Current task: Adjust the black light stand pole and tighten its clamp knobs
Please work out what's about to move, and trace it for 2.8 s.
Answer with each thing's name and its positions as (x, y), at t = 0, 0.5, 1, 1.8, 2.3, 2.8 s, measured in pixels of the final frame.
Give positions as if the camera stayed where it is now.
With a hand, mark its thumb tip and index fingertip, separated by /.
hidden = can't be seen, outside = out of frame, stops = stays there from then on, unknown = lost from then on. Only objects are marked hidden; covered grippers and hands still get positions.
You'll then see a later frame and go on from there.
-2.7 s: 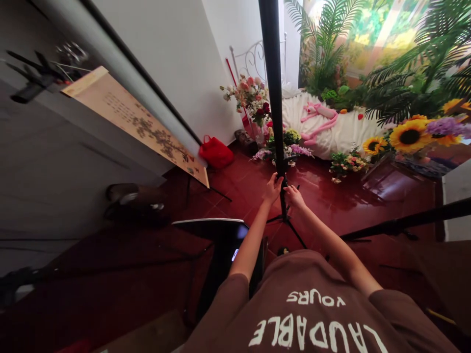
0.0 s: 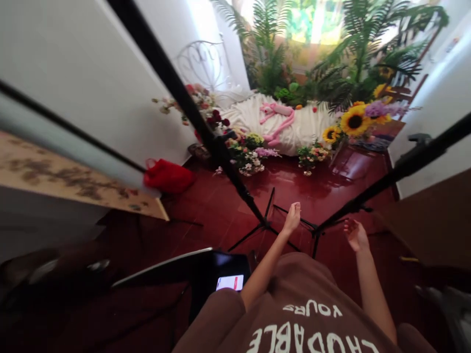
black light stand pole: (397, 174) (431, 138) (426, 138) (427, 133) (429, 129) (422, 138)
left hand: (298, 204)/(300, 204) (363, 199)/(363, 191) (365, 201)/(364, 200) (365, 202)/(364, 200) (365, 203)/(363, 199) (363, 205)/(362, 197)
right hand: (353, 222)/(352, 220) (377, 209)/(368, 216) (370, 206)/(369, 211) (381, 212)/(372, 208) unknown

